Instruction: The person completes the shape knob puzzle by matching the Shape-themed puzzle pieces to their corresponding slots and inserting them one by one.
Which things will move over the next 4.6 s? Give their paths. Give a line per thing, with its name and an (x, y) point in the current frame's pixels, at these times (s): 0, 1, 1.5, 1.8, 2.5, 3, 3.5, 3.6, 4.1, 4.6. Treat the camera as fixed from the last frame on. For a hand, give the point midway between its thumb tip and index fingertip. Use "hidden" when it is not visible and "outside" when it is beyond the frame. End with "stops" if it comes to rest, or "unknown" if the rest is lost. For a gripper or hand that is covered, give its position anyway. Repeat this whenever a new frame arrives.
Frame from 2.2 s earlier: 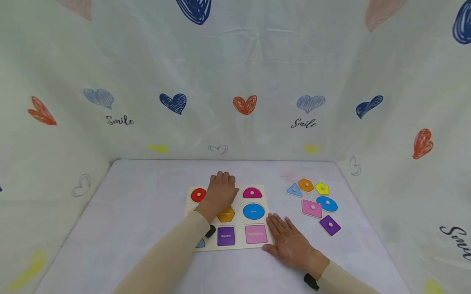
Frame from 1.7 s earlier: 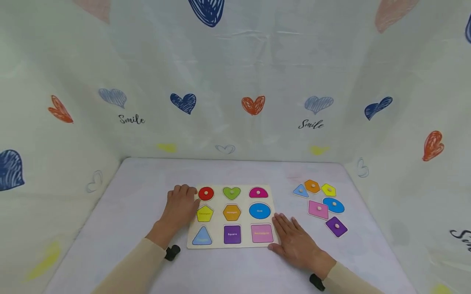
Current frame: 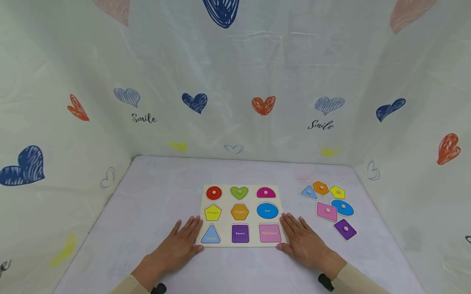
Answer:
yellow pentagon puzzle piece: (338, 193) (338, 193) (338, 193) (338, 193) (336, 191) (338, 188) (322, 187) (316, 188) (289, 193) (266, 197)
right hand: (278, 236) (298, 218) (342, 190) (345, 189) (343, 195) (344, 193) (328, 191) (323, 192) (295, 195) (270, 200)

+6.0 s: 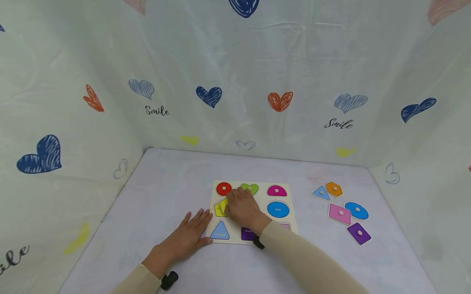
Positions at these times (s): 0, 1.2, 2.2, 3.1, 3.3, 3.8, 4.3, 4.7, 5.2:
right hand: (226, 204) (220, 206) (224, 207) (262, 196) (271, 192) (306, 186) (334, 188) (338, 190) (337, 191)

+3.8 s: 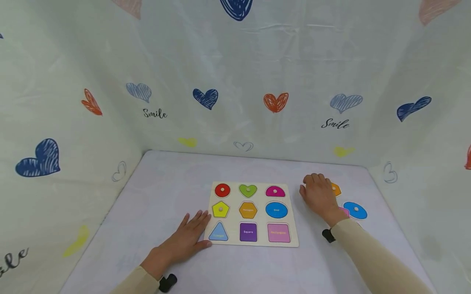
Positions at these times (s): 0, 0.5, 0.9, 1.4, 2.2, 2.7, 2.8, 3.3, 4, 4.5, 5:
orange hexagon puzzle piece: (336, 189) (336, 189) (330, 187) (330, 187) (330, 188) (326, 185) (322, 185) (306, 186) (277, 195) (260, 203) (249, 208)
right hand: (304, 186) (332, 187) (336, 190) (335, 191) (337, 192) (333, 190) (330, 190) (312, 190) (282, 197) (266, 204) (254, 208)

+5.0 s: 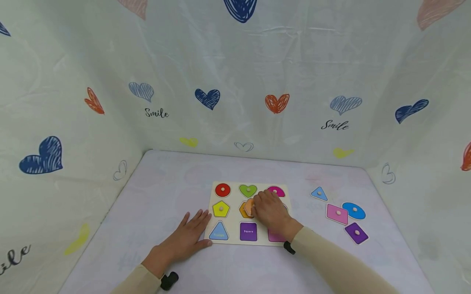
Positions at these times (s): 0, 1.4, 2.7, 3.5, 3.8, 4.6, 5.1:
right hand: (255, 208) (248, 210) (259, 202) (308, 197) (333, 201) (359, 213) (359, 213)

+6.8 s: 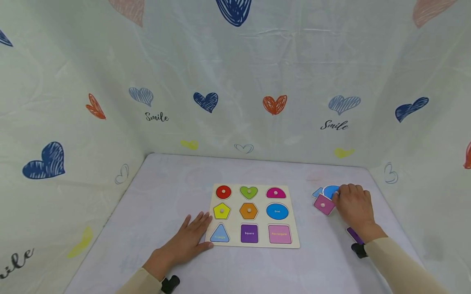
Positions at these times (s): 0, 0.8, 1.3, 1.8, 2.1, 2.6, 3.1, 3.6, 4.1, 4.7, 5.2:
blue oval puzzle piece: (333, 193) (332, 184) (308, 196) (287, 205) (280, 208) (275, 209) stops
right hand: (341, 197) (341, 189) (315, 198) (292, 207) (285, 210) (279, 211) stops

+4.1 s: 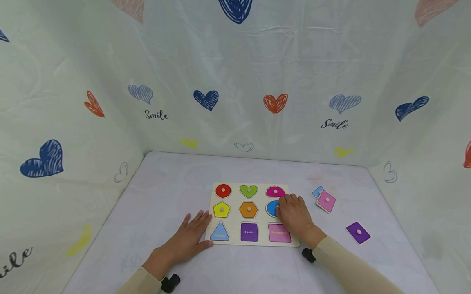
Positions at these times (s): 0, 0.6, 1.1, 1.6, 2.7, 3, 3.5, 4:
light blue triangle puzzle piece: (319, 192) (319, 192) (319, 192) hidden (315, 191) (313, 188) (301, 189) (282, 198)
right hand: (278, 210) (277, 210) (278, 210) (298, 196) (321, 193) (318, 190) (307, 192) (285, 200)

